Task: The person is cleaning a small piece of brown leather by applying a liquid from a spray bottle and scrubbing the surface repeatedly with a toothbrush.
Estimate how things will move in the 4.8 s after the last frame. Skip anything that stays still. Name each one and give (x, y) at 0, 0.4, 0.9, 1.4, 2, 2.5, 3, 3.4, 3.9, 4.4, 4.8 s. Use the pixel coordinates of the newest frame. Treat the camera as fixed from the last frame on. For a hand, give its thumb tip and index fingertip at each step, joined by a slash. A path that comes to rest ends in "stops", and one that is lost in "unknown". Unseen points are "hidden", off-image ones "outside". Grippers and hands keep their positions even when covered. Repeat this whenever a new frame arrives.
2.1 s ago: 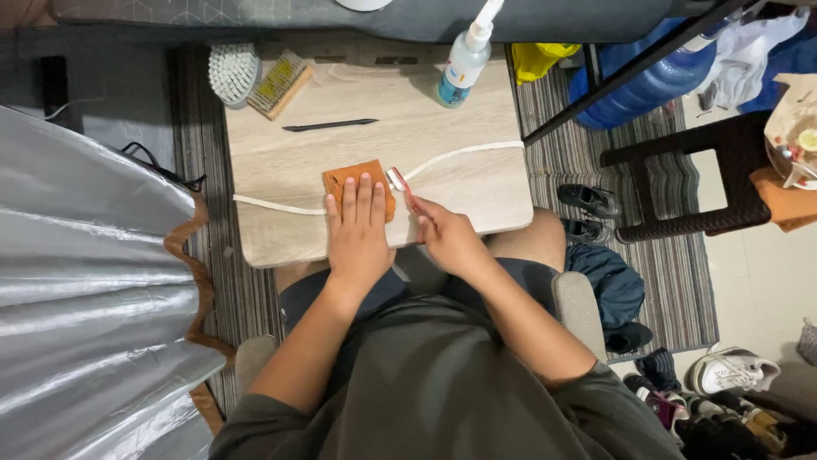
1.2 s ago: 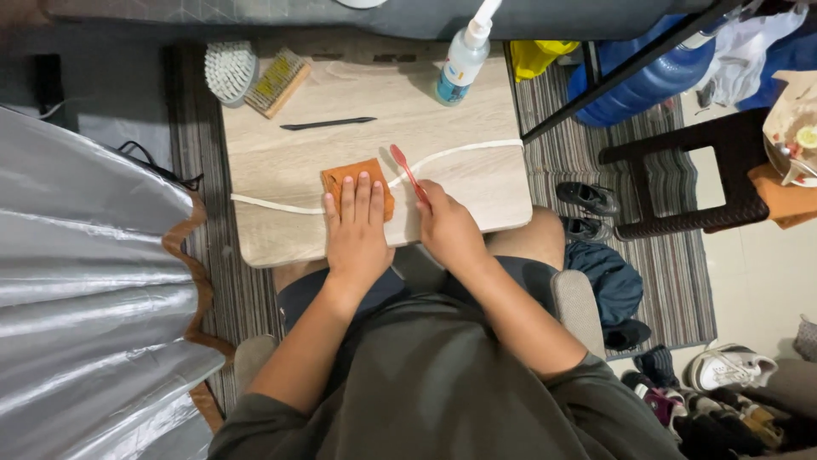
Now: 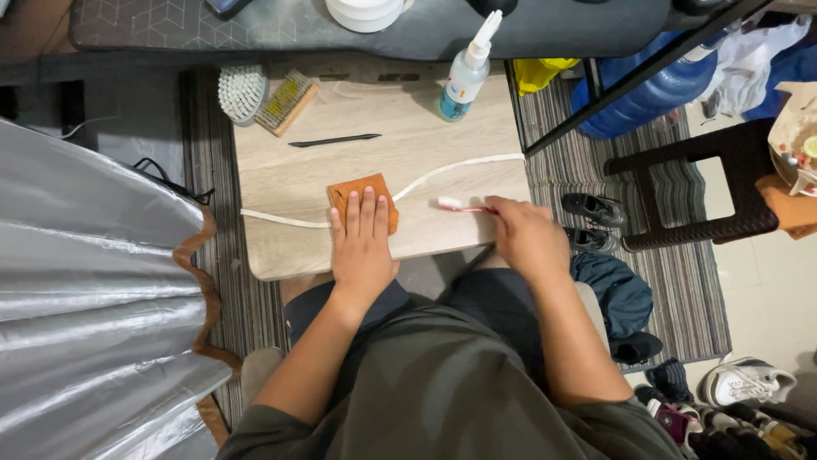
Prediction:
spray bottle with blue label: (466, 77) (466, 77) (466, 77) (466, 77) (466, 77) (503, 106) (453, 257) (449, 256) (457, 248) (486, 120) (471, 80)
right hand: (498, 218)/(489, 202) (500, 212)/(494, 204) (490, 212)/(488, 200) (480, 202)/(485, 186) (454, 75)/(508, 28) (492, 108)/(543, 47) (426, 224)/(419, 218) (421, 216)/(414, 212) (433, 211)/(426, 203) (481, 102)/(507, 69) (474, 61)/(496, 27)

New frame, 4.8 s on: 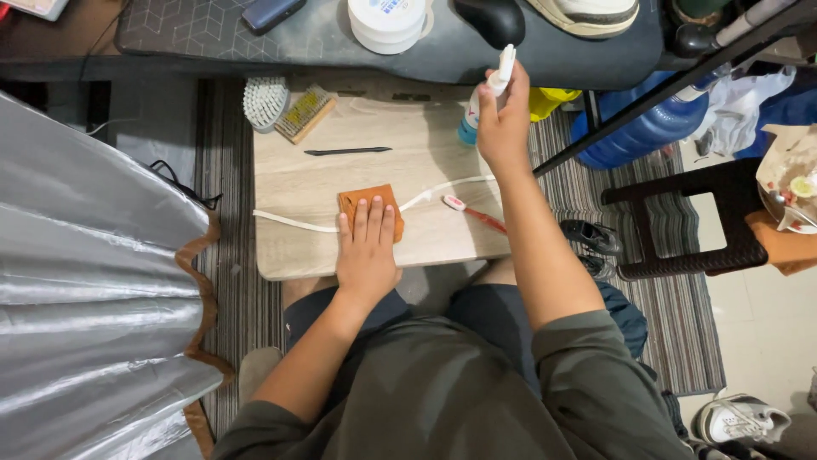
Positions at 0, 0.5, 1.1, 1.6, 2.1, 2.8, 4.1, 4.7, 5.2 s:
red toothbrush: (483, 217) (483, 217) (489, 217) (434, 232) (454, 216) (436, 231) (429, 235) (429, 239) (452, 212)
right hand: (487, 87)/(508, 58) (501, 167)/(509, 158) (490, 232)/(499, 224) (439, 252)/(428, 229) (464, 235)/(456, 222) (442, 253)/(431, 236) (435, 254)/(426, 237) (437, 254)/(428, 241) (456, 230)/(449, 218)

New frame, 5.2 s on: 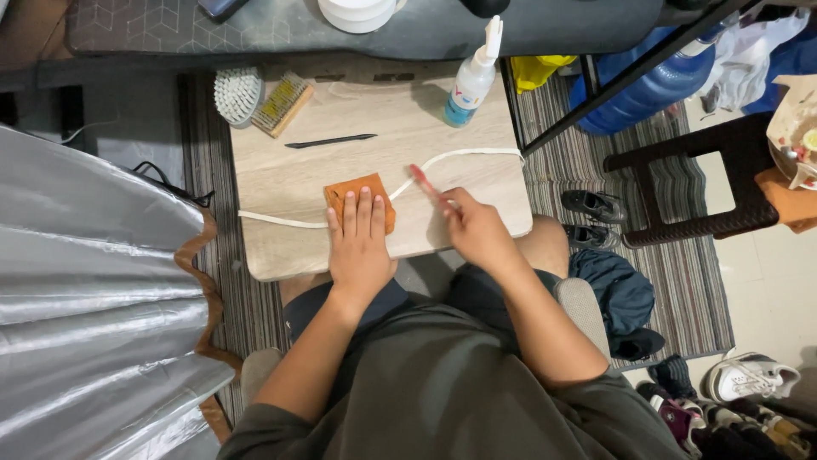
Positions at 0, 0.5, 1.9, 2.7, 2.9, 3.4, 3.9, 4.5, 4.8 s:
red toothbrush: (439, 198) (447, 196) (441, 198) (446, 195) (422, 221) (447, 194) (439, 203) (438, 205) (432, 206)
right hand: (448, 214)/(440, 201) (454, 209)/(451, 201) (447, 210)/(443, 201) (455, 210)/(451, 199) (430, 231)/(424, 222) (456, 209)/(453, 200) (446, 217)/(443, 205) (445, 219)/(441, 207) (440, 220)/(436, 209)

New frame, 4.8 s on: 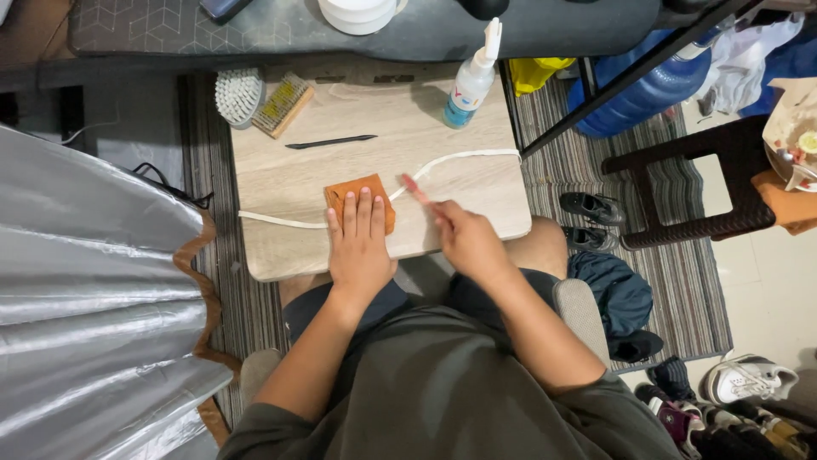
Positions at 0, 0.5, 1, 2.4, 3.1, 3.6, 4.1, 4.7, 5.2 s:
red toothbrush: (430, 207) (444, 198) (428, 211) (429, 210) (441, 200) (457, 189) (447, 195) (436, 206) (418, 224)
right hand: (438, 220)/(434, 210) (449, 212)/(446, 201) (437, 225)/(433, 214) (438, 223)/(434, 214) (449, 212)/(446, 205) (464, 205)/(461, 192) (453, 207)/(449, 199) (443, 218)/(439, 209) (425, 236)/(420, 227)

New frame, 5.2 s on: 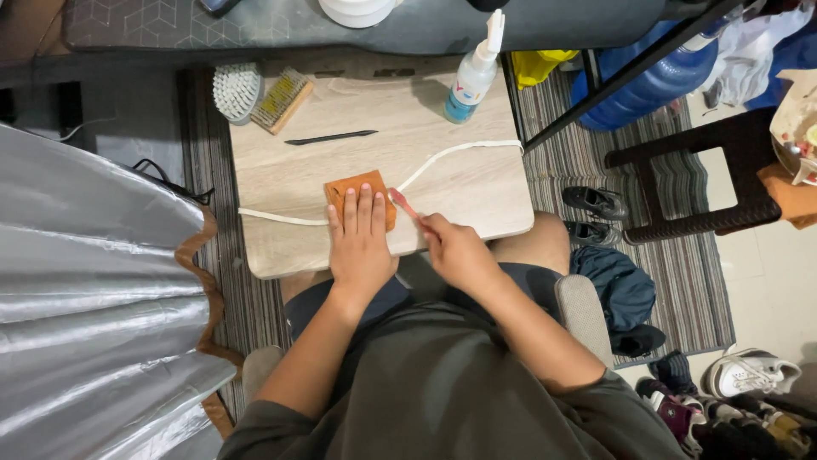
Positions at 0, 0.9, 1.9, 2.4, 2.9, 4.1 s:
red toothbrush: (419, 221) (437, 197) (446, 185) (423, 216) (418, 224) (451, 190)
right hand: (426, 233)/(421, 224) (444, 211)/(439, 199) (452, 198)/(448, 188) (430, 231)/(423, 222) (431, 239)/(424, 230) (458, 203)/(453, 195)

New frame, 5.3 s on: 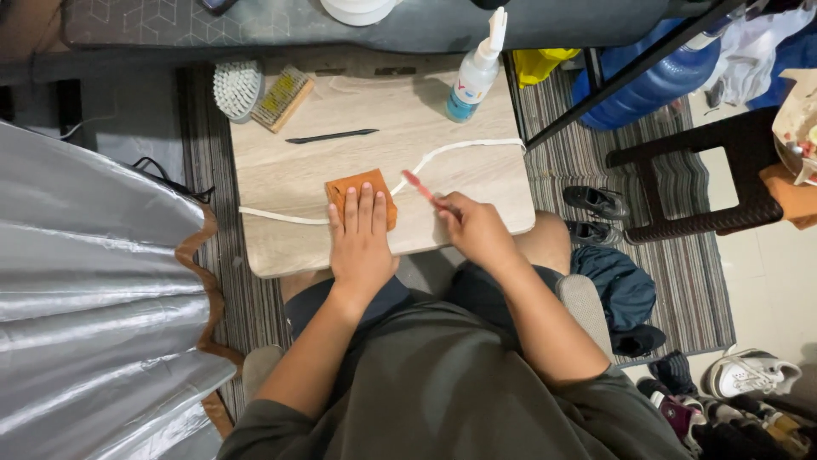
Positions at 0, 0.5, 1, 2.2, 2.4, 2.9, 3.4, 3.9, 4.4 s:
red toothbrush: (434, 201) (422, 218) (449, 186) (434, 197) (431, 192) (426, 203) stops
right hand: (442, 212)/(438, 205) (427, 228)/(423, 221) (456, 199)/(453, 193) (442, 211)/(440, 204) (439, 212)/(434, 198) (426, 215)/(435, 187) (459, 189)/(454, 177) (563, 189)/(566, 182) (555, 189)/(566, 192)

